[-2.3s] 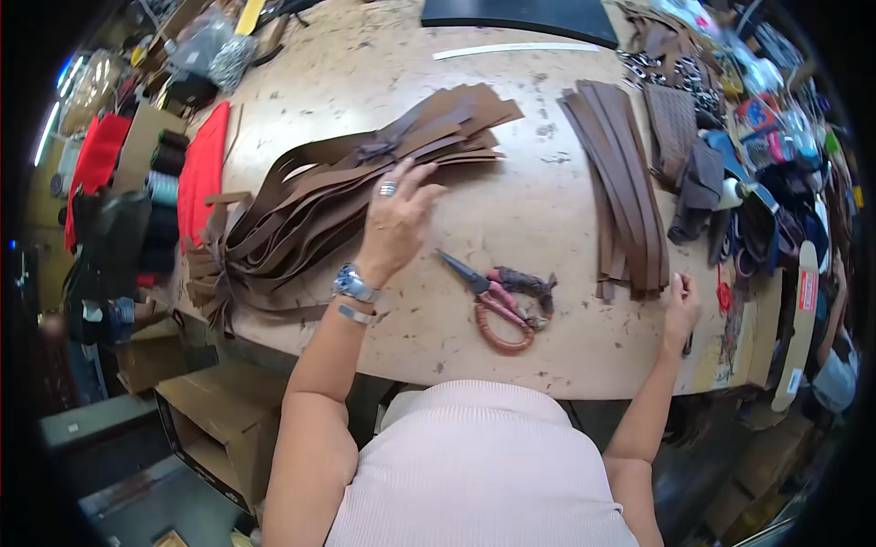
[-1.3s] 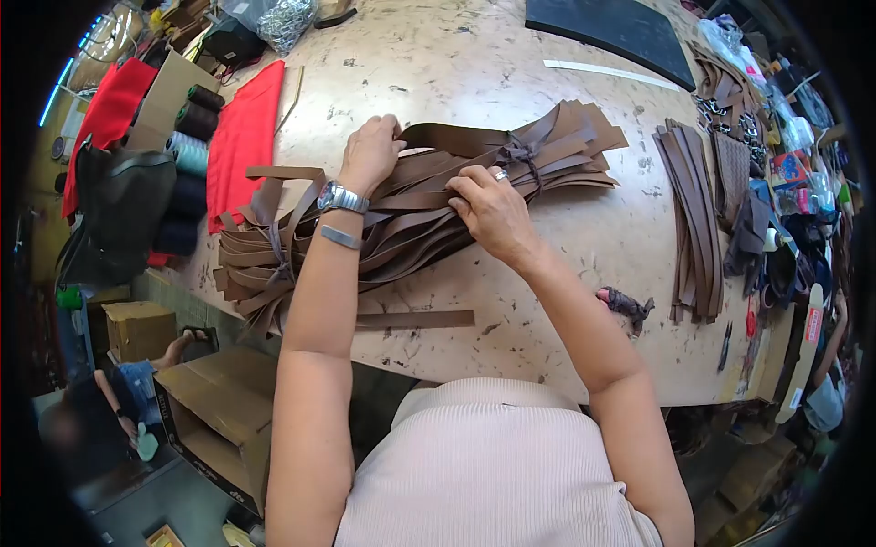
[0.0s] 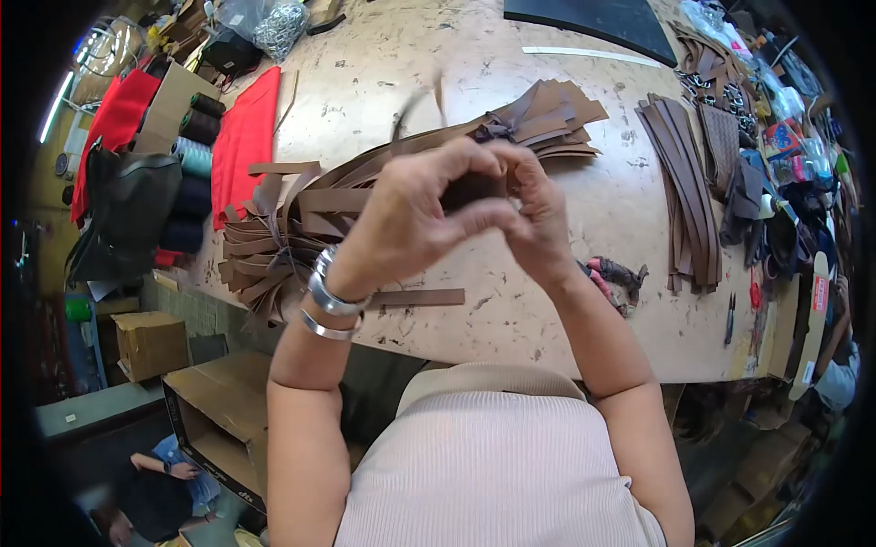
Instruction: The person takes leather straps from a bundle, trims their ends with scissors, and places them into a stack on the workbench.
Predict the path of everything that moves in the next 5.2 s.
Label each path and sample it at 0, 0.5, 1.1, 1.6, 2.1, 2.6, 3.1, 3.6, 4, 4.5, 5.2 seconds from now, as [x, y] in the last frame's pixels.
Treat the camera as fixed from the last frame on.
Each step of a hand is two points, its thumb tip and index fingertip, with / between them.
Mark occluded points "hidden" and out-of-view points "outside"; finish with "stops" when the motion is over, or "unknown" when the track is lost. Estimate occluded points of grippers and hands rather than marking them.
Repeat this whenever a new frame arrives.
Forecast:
brown leather strap: [472, 185] [518, 198] [635, 223] [692, 274] [675, 241] [706, 233] [686, 252] [616, 267] [626, 264] [659, 260] [679, 284]
left hand: [513, 214]/[497, 181] [416, 209]/[414, 192] [363, 180]/[375, 168] [465, 183]/[484, 130] [655, 242]/[658, 221] [682, 252]/[674, 261] [640, 257]/[627, 243] [610, 284]/[597, 259] [565, 253]/[559, 239] [566, 243]/[568, 235] [563, 246]/[563, 229]
right hand: [474, 193]/[492, 134] [599, 185]/[598, 179] [770, 259]/[759, 261] [733, 266]/[735, 253] [695, 261]/[700, 239] [718, 225]/[721, 204] [753, 275]/[740, 268] [632, 269]/[631, 257] [675, 286]/[674, 278] [597, 256]/[595, 249] [613, 269]/[613, 262]

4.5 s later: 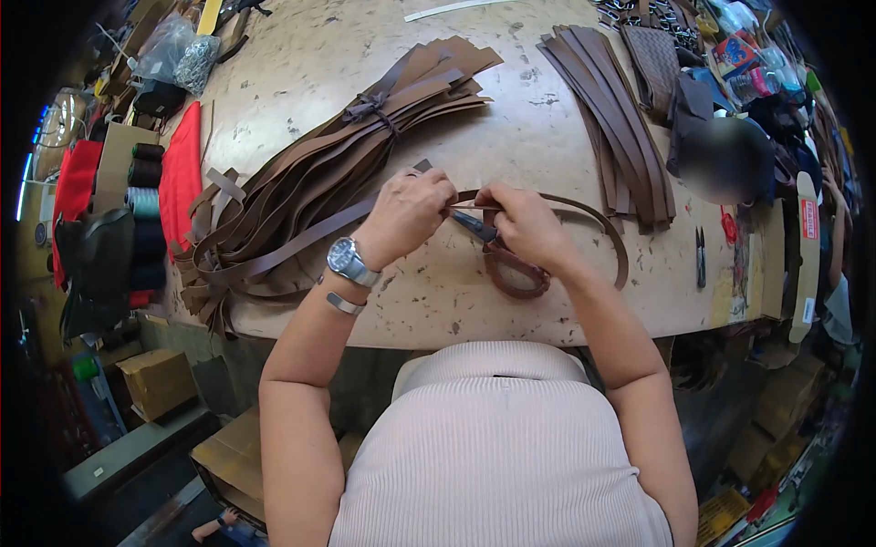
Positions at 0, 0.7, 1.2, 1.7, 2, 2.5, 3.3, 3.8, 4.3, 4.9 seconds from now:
brown leather strap: [568, 202] [598, 227] [489, 213] [491, 222] [484, 216] [475, 217] [455, 216] [405, 182] [408, 163] [391, 242]
left hand: [447, 206]/[447, 198] [437, 210]/[433, 192] [435, 180]/[438, 170] [446, 192]/[444, 186] [435, 183]/[432, 181] [433, 182]/[421, 171] [343, 151]/[335, 153] [246, 183]/[240, 184] [231, 195]/[226, 196] [494, 200]/[492, 190]
right hand: [484, 212]/[485, 205] [509, 224]/[509, 215] [508, 226]/[515, 228] [511, 237]/[519, 240] [506, 234]/[515, 238] [503, 235]/[507, 240] [517, 267]/[525, 257] [561, 202]/[558, 192] [549, 158]/[563, 130] [523, 197]/[525, 165]

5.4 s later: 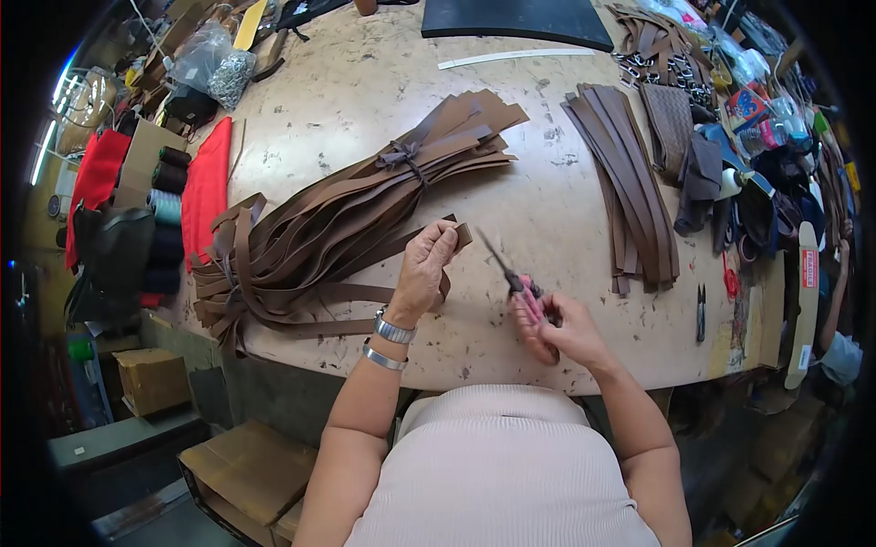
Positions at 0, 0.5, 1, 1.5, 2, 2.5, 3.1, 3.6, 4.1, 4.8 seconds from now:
scissors with red wrapped handles: [521, 293] [510, 317] [506, 309] [522, 300] stops
brown leather strap: [372, 293] [378, 294] [384, 294] [384, 295] [429, 305] [650, 208] [637, 181] hidden hidden hidden
brown leather strap: hidden hidden hidden hidden hidden hidden hidden hidden [312, 233] [300, 165]
left hand: [453, 230]/[463, 237] [453, 224]/[461, 234] [465, 233]/[475, 240] [454, 239]/[462, 246] [530, 281]/[528, 271] [599, 125]/[603, 123] [522, 200]/[536, 180] [332, 202]/[322, 192] [314, 237]/[305, 233] [218, 195]/[223, 185]
right hand: [531, 326]/[540, 311] [527, 330]/[503, 347] [525, 314]/[498, 339] [528, 305]/[516, 332] [543, 289]/[537, 270] [711, 290]/[712, 281] [683, 265]/[685, 258] [501, 243]/[499, 236] [322, 237]/[317, 229] [542, 106]/[535, 113]

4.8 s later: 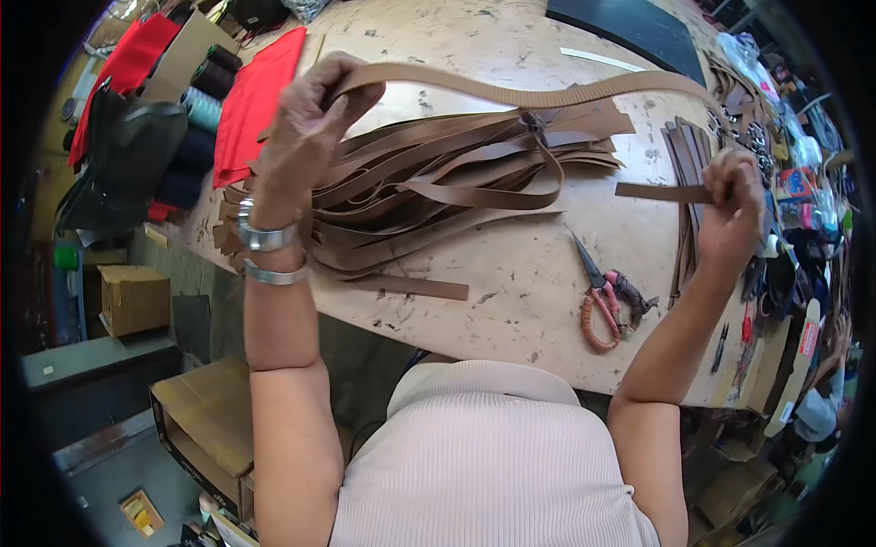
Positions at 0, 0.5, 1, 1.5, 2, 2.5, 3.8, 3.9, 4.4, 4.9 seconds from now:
brown leather strap: [527, 98] [548, 212] [634, 288] [607, 258] [658, 291] [647, 279] [624, 277] [625, 277] [622, 277] [602, 258]
left hand: [369, 84]/[377, 75] [427, 155]/[426, 149] [631, 295]/[644, 278] [563, 223]/[561, 209] [646, 266]/[647, 251] [625, 244]/[636, 241] [619, 239]/[608, 211] [620, 238]/[611, 211] [611, 231]/[601, 214] [564, 182]/[552, 171]
right hand: [741, 167]/[728, 166] [672, 330]/[661, 318] [645, 325]/[649, 315] [660, 329]/[657, 328] [670, 330]/[658, 329] [650, 301]/[644, 304] [623, 306]/[624, 306] [623, 305]/[622, 306] [623, 306]/[623, 307] [618, 315]/[618, 309]

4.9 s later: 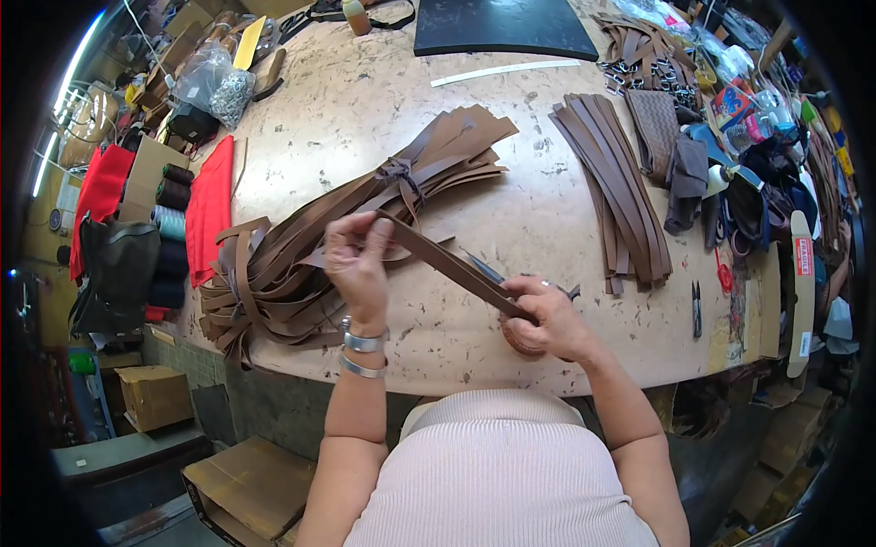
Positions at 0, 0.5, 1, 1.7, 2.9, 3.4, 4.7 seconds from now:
scissors with red wrapped handles: [515, 295] [515, 295] [515, 295] [515, 295] [495, 326] [497, 316] [518, 302]
brown leather strap: [458, 271] [424, 242] [424, 249] [409, 283] [375, 276] [381, 279] [555, 274]
left hand: [385, 221]/[370, 216] [269, 226]/[262, 226] [273, 243]/[267, 243] [514, 280]/[508, 271] [440, 237]/[447, 247] [458, 245]/[463, 254] [523, 269]/[538, 255]
right hand: [514, 319]/[516, 312] [567, 265]/[566, 259] [552, 254]/[552, 238] [523, 273]/[521, 249] [512, 340]/[503, 361] [512, 321]/[493, 341] [631, 286]/[633, 278]

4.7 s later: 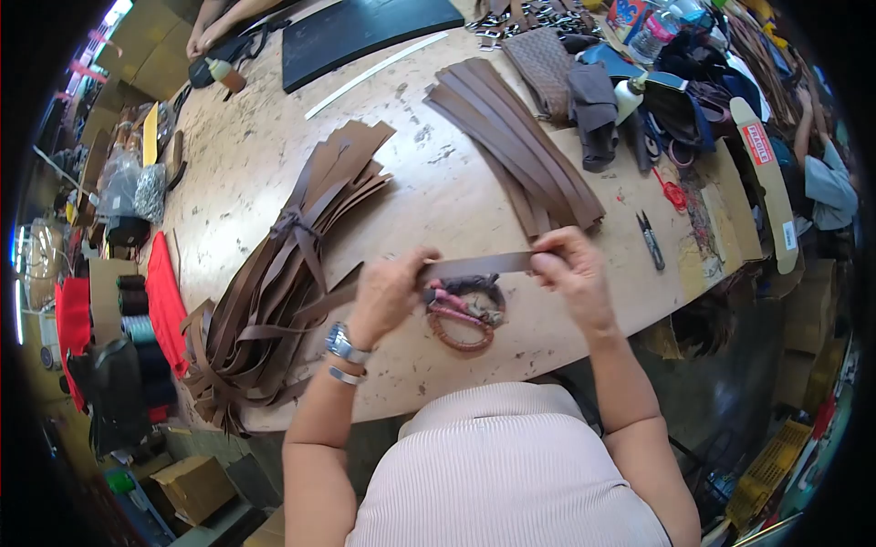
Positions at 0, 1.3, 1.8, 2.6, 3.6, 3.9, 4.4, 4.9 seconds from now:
brown leather strap: [458, 268] [496, 144] hidden hidden hidden hidden hidden hidden
brown leather strap: hidden hidden [195, 353] [254, 370] [426, 394] [427, 403] [427, 396] [425, 393]
left hand: [423, 275]/[431, 257] [311, 261]/[308, 247] [207, 371]/[195, 369] [161, 372]/[155, 363] [311, 286]/[319, 262] [315, 280]/[318, 253] [312, 268]/[297, 249] [318, 264]/[302, 252]
right hand: [537, 257]/[537, 248] [559, 238]/[563, 234] [323, 372]/[314, 364] [381, 362]/[380, 353] [395, 307]/[388, 303] [369, 319]/[373, 314] [381, 302]/[387, 308] [379, 299]/[386, 305]

